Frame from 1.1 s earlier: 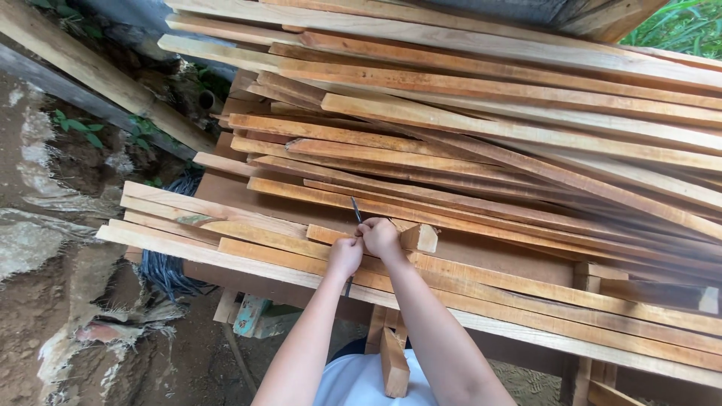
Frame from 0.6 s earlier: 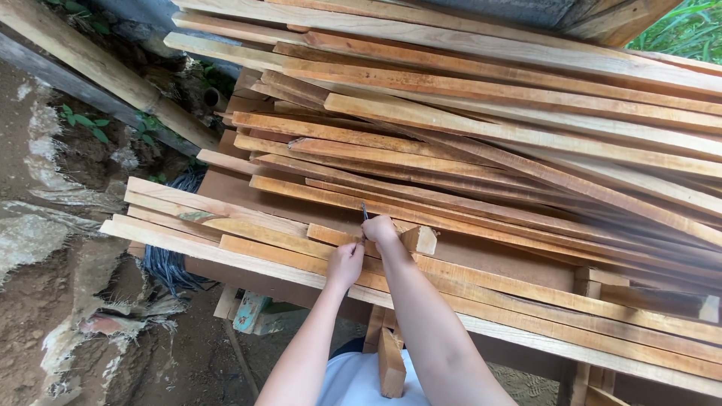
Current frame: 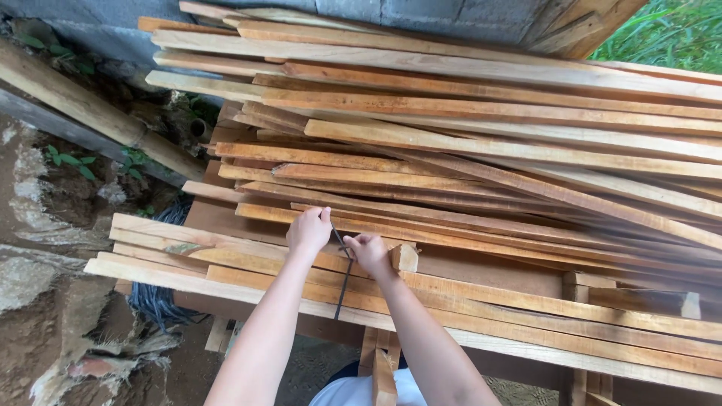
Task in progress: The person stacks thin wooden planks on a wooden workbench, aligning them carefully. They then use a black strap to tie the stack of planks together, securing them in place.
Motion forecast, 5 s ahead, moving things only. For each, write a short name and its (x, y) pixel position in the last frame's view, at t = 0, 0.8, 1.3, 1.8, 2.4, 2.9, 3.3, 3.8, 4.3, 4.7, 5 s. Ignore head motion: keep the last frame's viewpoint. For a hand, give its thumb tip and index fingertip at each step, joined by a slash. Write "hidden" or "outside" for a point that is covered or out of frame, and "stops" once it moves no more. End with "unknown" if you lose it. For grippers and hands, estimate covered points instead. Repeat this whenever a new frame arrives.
left hand: (328, 210)/(326, 222) (341, 251)/(346, 246) (347, 250)/(347, 248) (346, 245)/(349, 246) (347, 245)/(348, 246) (346, 246)/(347, 245) (342, 247)/(345, 246) (338, 240)/(340, 244) (349, 236)/(345, 233) (346, 235)/(350, 244) (346, 231)/(352, 239)
right hand: (347, 241)/(350, 248) (348, 241)/(345, 252) (351, 239)/(348, 251) (352, 247)/(349, 237) (356, 255)/(352, 252) (353, 256)/(351, 252) (353, 252)/(345, 247) (357, 269)/(354, 268) (354, 270)/(361, 265) (351, 263)/(356, 269) (347, 269)/(355, 275)

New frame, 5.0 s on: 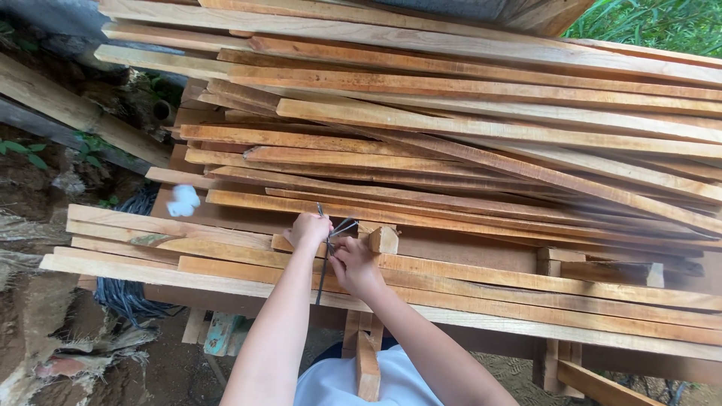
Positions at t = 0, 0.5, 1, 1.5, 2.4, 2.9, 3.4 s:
left hand: (326, 219)/(332, 227) (331, 215)/(336, 223) (325, 214)/(330, 222) (326, 236)/(323, 236) (316, 257)/(320, 238) (353, 311)/(324, 261) (350, 312)/(325, 262)
right hand: (327, 258)/(336, 263) (329, 260)/(337, 262) (330, 221)/(327, 223) (327, 210)/(320, 217) (322, 245)/(326, 224) (349, 316)/(347, 269) (351, 319)/(347, 271)

